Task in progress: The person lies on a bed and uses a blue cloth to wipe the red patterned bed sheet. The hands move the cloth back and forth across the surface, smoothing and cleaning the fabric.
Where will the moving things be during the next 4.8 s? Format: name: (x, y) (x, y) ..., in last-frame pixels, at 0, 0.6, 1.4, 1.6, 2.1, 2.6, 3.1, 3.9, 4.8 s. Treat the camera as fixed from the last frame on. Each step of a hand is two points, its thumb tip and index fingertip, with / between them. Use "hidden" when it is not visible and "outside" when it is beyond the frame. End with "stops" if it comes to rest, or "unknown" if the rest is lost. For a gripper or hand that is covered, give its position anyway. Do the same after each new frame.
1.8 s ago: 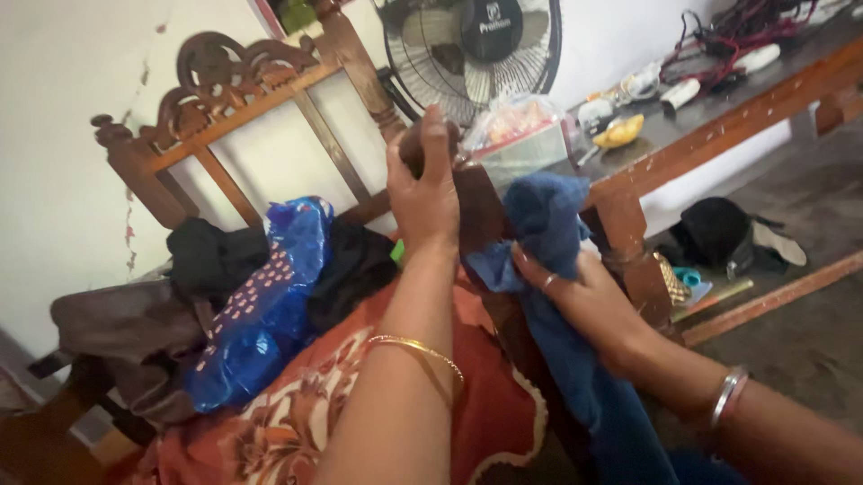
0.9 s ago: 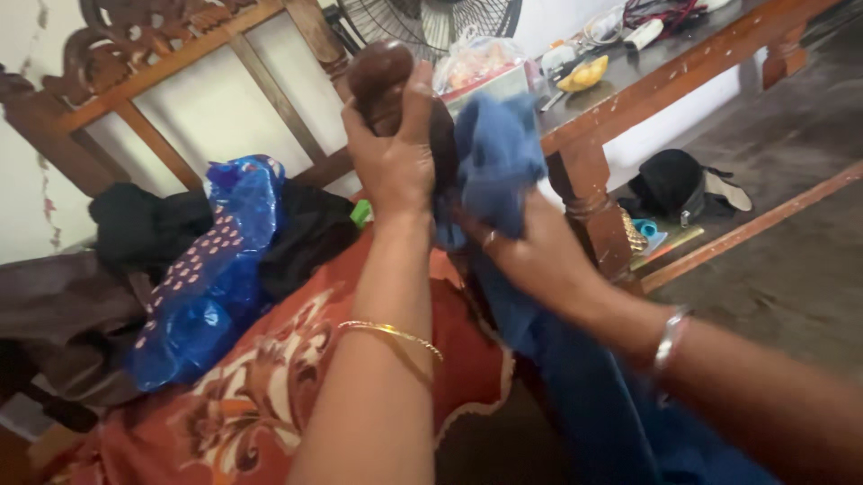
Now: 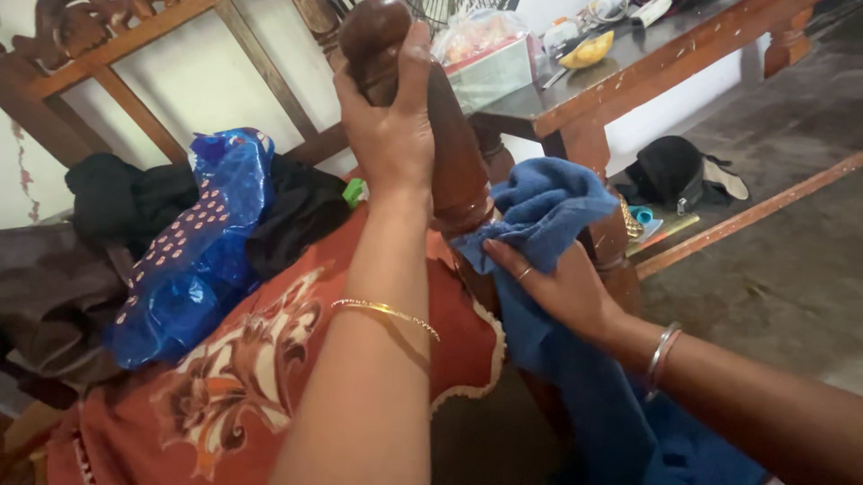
blue cleaning cloth: (542, 249) (554, 289) (552, 278) (573, 254) (527, 207) (558, 243) (541, 231) (511, 203) (569, 228)
left hand: (418, 42)/(383, 32) (452, 33)/(415, 33) (455, 38)/(420, 36) (450, 42)/(419, 41) (442, 60)/(403, 54) (429, 45)/(402, 53) (435, 26)/(384, 26) (400, 19)/(324, 31) (507, 169)/(439, 143)
right hand: (491, 249)/(495, 238) (479, 249)/(490, 224) (482, 237)/(486, 210) (510, 219)/(493, 214) (461, 240)/(491, 179) (493, 228)/(492, 219) (496, 285)/(497, 248) (492, 216)/(488, 193) (529, 127)/(516, 185)

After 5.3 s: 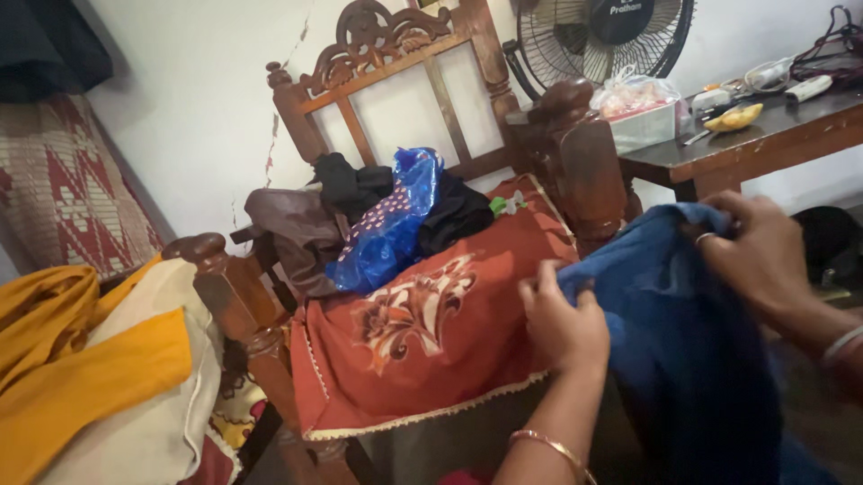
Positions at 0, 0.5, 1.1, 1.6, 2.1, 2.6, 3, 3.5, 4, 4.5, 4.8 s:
blue cleaning cloth: (681, 323) (650, 310) (650, 282) (666, 289) (685, 328) (679, 328) (656, 318) (621, 169) (581, 135) (604, 181) (599, 199)
left hand: (587, 282)/(566, 268) (580, 280)/(566, 240) (614, 251)/(575, 227) (631, 277)/(598, 249) (628, 270)/(609, 244) (621, 277)/(615, 252) (595, 255)/(582, 248) (514, 108)/(494, 78) (528, 42)/(503, 7) (550, 58)/(554, 56) (528, 75)/(529, 86)
right hand: (693, 232)/(705, 211) (662, 208)/(671, 192) (646, 245)/(672, 205) (669, 246)/(671, 231) (679, 228)/(661, 239) (664, 248)/(642, 241) (635, 240)/(633, 215) (646, 91)/(663, 56) (578, 15)/outside (590, 43)/(583, 65) (545, 72)/(578, 31)

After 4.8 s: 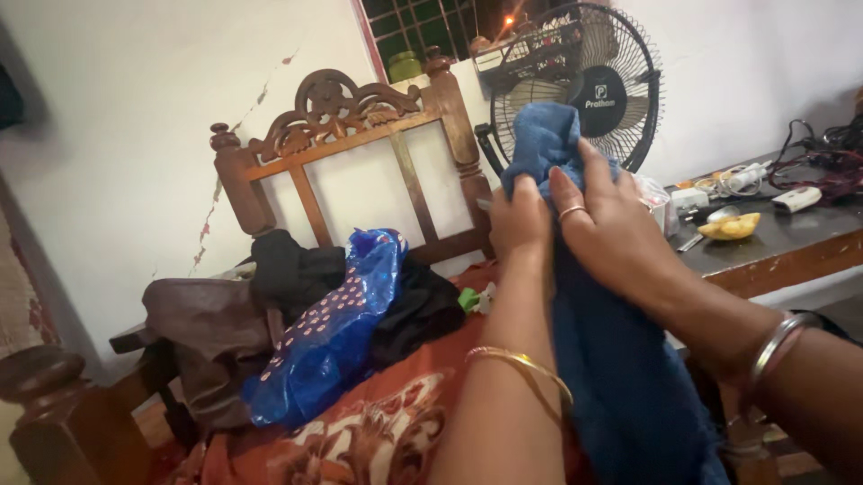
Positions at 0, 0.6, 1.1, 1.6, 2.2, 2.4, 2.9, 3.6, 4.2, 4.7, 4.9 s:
blue cleaning cloth: (614, 330) (652, 320) (641, 315) (618, 256) (617, 317) (615, 316) (622, 307) (615, 308) (647, 332) (601, 292) (572, 229)
left hand: (522, 177)/(520, 187) (579, 151)/(519, 156) (523, 164)/(504, 190) (499, 133)/(483, 147) (560, 176)/(519, 160) (556, 171)/(501, 179) (533, 217)/(517, 179) (526, 222)/(495, 182) (542, 232)/(507, 195) (483, 203)/(470, 185) (406, 124)/(410, 111)
right hand: (555, 180)/(587, 138) (583, 266)/(522, 227) (586, 173)/(615, 171) (679, 125)/(687, 125) (571, 181)/(567, 166) (582, 178)/(572, 175) (613, 230)/(600, 194) (617, 210)/(597, 185) (632, 241)/(608, 212) (645, 154)/(641, 159) (686, 82)/(673, 96)

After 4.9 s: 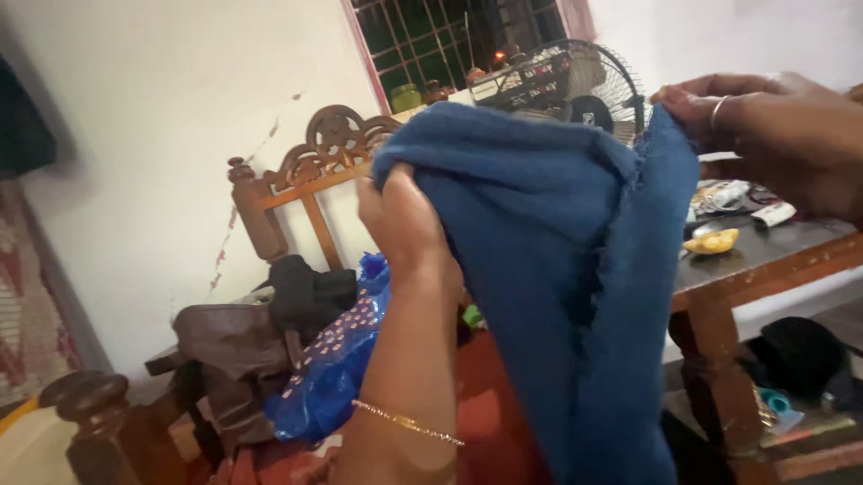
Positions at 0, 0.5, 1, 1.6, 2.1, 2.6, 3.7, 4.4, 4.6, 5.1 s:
blue cleaning cloth: (566, 256) (481, 323) (572, 381) (613, 385) (583, 377) (378, 406) hidden hidden hidden hidden
left hand: (398, 164)/(402, 150) (411, 203)/(387, 177) (489, 223)/(523, 221) (492, 268)/(504, 268) (449, 189)/(481, 194) (178, 173)/(236, 167) unknown
right hand: (666, 110)/(657, 120) (559, 226)/(550, 223) (560, 218)/(541, 216) (552, 240)/(561, 219) (522, 256)/(557, 164) outside/(380, 418) unknown

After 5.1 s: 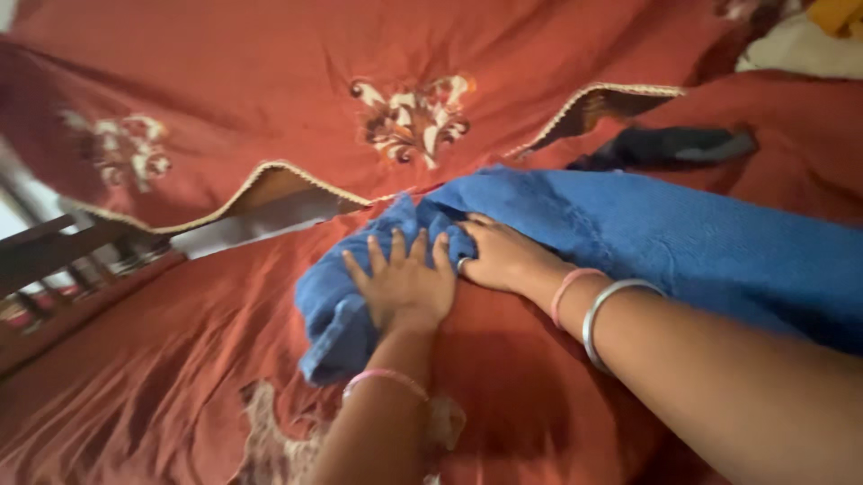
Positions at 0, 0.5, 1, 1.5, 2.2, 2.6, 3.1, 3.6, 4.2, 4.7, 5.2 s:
blue cleaning cloth: (553, 229) (550, 234) (575, 230) (604, 237) (578, 234) (602, 283) (447, 228) (488, 264) (415, 248) (407, 225) (453, 183)
left hand: (443, 235)/(420, 224) (436, 239)/(414, 227) (438, 240)/(415, 228) (456, 235)/(420, 226) (472, 291)/(439, 263) (433, 240)/(457, 273) (445, 13)/(388, 16) (494, 219)/(468, 179) (414, 219)/(397, 195) (396, 179)/(391, 146) (478, 182)/(480, 165)
right hand: (458, 262)/(452, 222) (459, 261)/(459, 220) (466, 254)/(465, 228) (479, 226)/(465, 184) (545, 258)/(537, 231) (543, 197)/(518, 227) (463, 47)/(478, 33) (508, 225)/(513, 185) (521, 199)/(540, 169) (532, 190)/(540, 171) (550, 185)/(552, 164)

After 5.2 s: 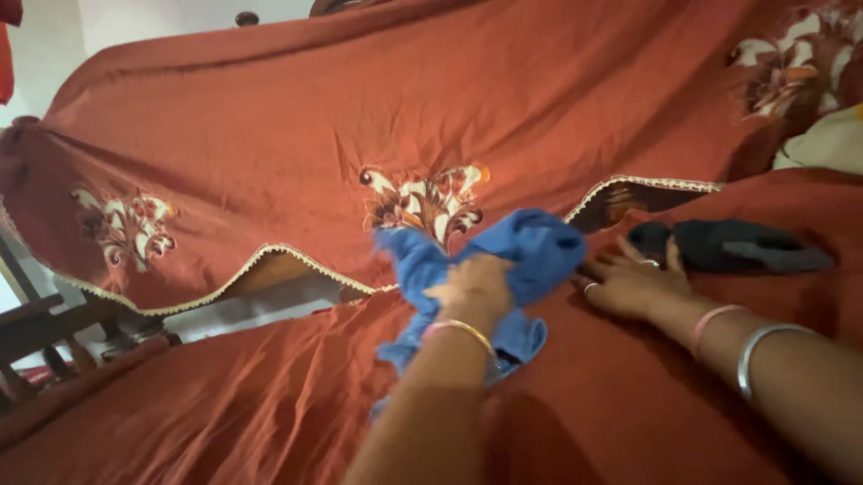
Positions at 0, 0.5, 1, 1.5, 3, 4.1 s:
blue cleaning cloth: (472, 283) (394, 334) (387, 339) (375, 373) (527, 283) (383, 409)
left hand: (500, 283)/(502, 263) (359, 330)/(372, 300) (361, 353)/(376, 321) (333, 398)/(355, 359) (501, 303)/(492, 269) (351, 387)/(345, 340)
right hand: (582, 287)/(583, 260) (533, 318)/(533, 279) (556, 332)/(554, 298) (581, 364)/(578, 322) (579, 334)/(567, 283) (579, 365)/(574, 317)

